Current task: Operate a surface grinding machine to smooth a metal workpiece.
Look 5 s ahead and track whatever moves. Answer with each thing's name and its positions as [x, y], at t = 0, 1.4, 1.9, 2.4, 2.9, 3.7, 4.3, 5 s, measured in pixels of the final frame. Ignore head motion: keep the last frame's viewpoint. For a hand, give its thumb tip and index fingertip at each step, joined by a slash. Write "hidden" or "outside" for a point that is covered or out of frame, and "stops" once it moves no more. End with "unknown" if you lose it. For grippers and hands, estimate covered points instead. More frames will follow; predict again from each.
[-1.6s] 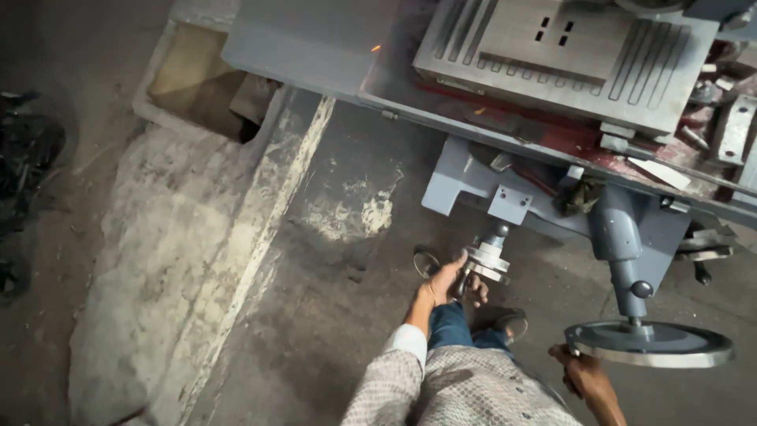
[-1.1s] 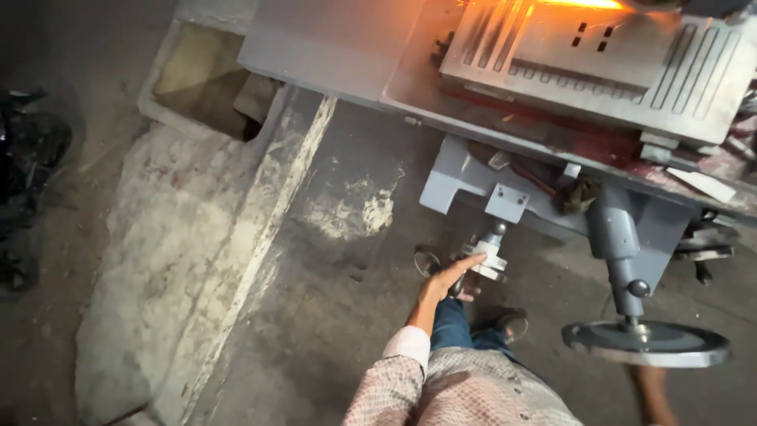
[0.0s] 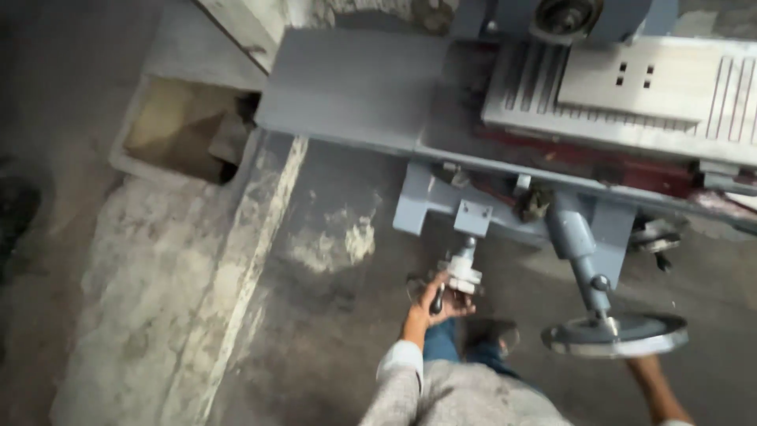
large chrome-rimmed handwheel: [615, 335] [622, 336] [630, 335] [635, 337] [628, 333] [612, 325] stops
left hand: [446, 277]/[464, 289] [481, 287]/[482, 290] [498, 295]/[485, 290] [500, 293]/[490, 285] [497, 290]/[488, 278] [495, 289]/[479, 286] [487, 303]/[479, 288] [483, 297]/[469, 290]
right hand: [622, 334]/[624, 326] [660, 335]/[670, 348] [582, 365]/[583, 367] [576, 358]/[575, 355] [563, 361]/[553, 359] [569, 342]/[571, 353] [613, 331]/[605, 330] [641, 356]/[627, 345]

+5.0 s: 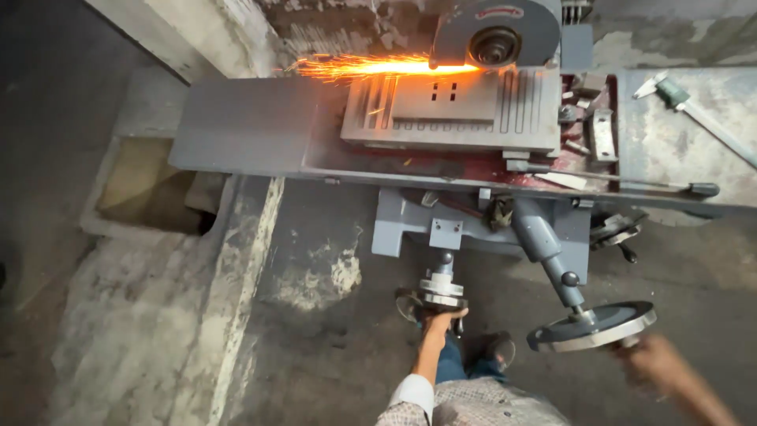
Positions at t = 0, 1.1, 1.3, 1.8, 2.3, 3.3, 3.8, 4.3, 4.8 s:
small silver cross-feed handwheel: [440, 295] [425, 298] [432, 296] [439, 299] [443, 302] [448, 296] [443, 292] [442, 289] [437, 293]
left hand: [466, 310]/[453, 305] [454, 316]/[444, 304] [451, 312]/[444, 301] [425, 304]/[426, 299] [417, 286]/[429, 300] [427, 293]/[434, 299] [425, 290]/[431, 293] [446, 294]/[422, 277] [441, 295]/[415, 278]
right hand: [622, 354]/[609, 344] [588, 352]/[582, 357] [628, 337]/[638, 347] [631, 323]/[636, 323] [634, 336]/[638, 340] [550, 365]/[545, 364] [546, 367]/[542, 370] [572, 349]/[576, 359] [585, 356]/[587, 356]

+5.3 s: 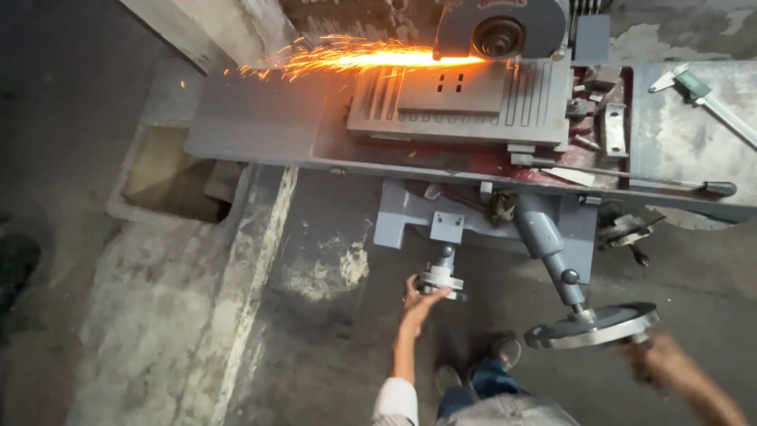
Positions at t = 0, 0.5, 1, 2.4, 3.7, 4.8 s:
left hand: [449, 295]/[417, 276] [465, 296]/[413, 277] [448, 291]/[408, 277] [429, 284]/[445, 299] [449, 289]/[452, 288] [470, 291]/[460, 280]
right hand: [612, 348]/[620, 359] [629, 337]/[630, 339] [591, 353]/[594, 349] [611, 358]/[605, 358] [542, 351]/[542, 338] [595, 349]/[598, 358]

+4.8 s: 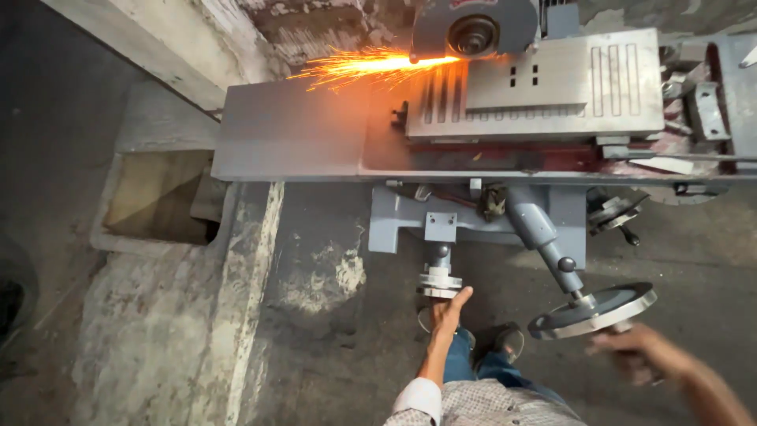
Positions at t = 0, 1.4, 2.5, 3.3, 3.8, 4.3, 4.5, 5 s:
left hand: [469, 290]/[457, 280] [478, 293]/[454, 290] [468, 310]/[453, 294] [462, 305]/[448, 296] [465, 303]/[453, 293] [448, 295]/[420, 288] [435, 293]/[413, 286] [410, 272]/[425, 287]
right hand: [594, 336]/[598, 344] [533, 356]/[531, 360] [540, 348]/[542, 353] [566, 329]/[569, 333] [570, 331]/[570, 339] [528, 350]/[529, 352] [566, 342]/[562, 343] [545, 351]/[552, 354]

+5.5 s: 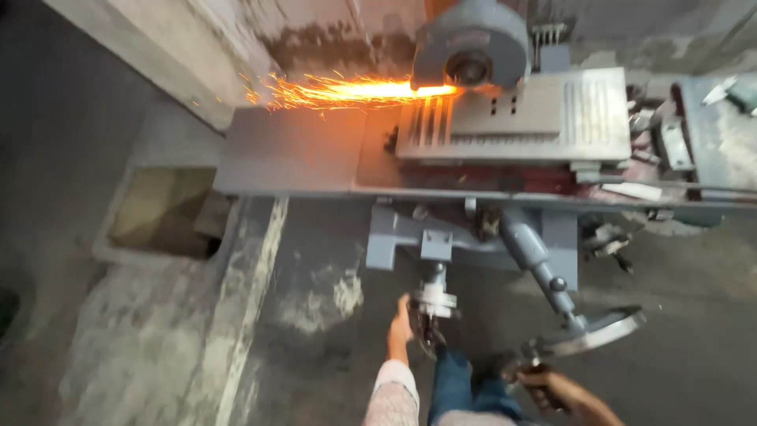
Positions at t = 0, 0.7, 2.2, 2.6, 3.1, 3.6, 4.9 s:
left hand: [405, 297]/[423, 310] [441, 313]/[408, 302] [401, 307]/[392, 321] [407, 297]/[430, 315] [428, 313]/[422, 326] [441, 315]/[436, 329] [453, 317]/[443, 307]
right hand: [546, 382]/[534, 378] [553, 361]/[554, 357] [599, 344]/[594, 331] [638, 358]/[623, 346] [605, 354]/[611, 361] [549, 362]/[554, 355] [628, 359]/[619, 356]

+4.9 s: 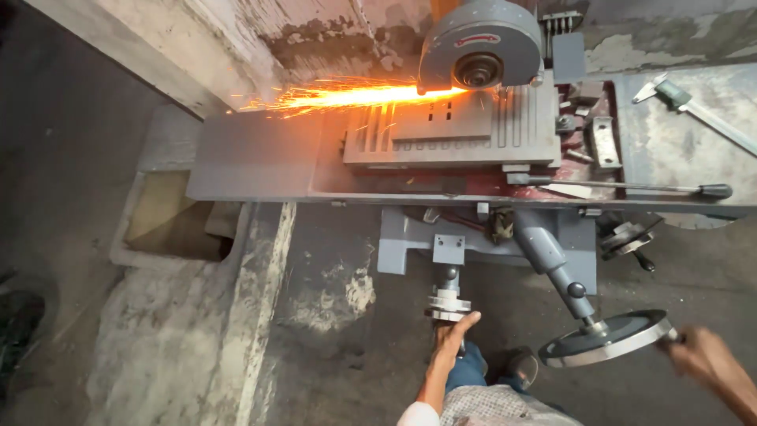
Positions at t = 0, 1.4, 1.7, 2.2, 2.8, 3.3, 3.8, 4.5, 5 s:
large chrome-rimmed handwheel: [604, 338] [613, 323] [595, 337] [600, 337] [599, 334] [597, 346] [593, 340] [604, 333] [615, 345]
small silver cross-feed handwheel: [448, 310] [456, 292] [441, 314] [444, 313] [445, 307] [444, 313] [440, 311] [448, 308] [453, 316]
left hand: [475, 320]/[464, 309] [486, 325]/[460, 319] [481, 316]/[474, 320] [481, 318]/[472, 321] [474, 325]/[466, 320] [467, 327]/[460, 321] [461, 323]/[449, 317] [417, 319]/[413, 314] [423, 300]/[432, 314]
right hand: [663, 362]/[652, 358] [558, 356]/[562, 354] [638, 329]/[644, 341] [646, 337]/[650, 344] [637, 349]/[641, 349] [636, 360]/[633, 355] [610, 365]/[603, 367] [647, 337]/[656, 341] [649, 342]/[659, 344]

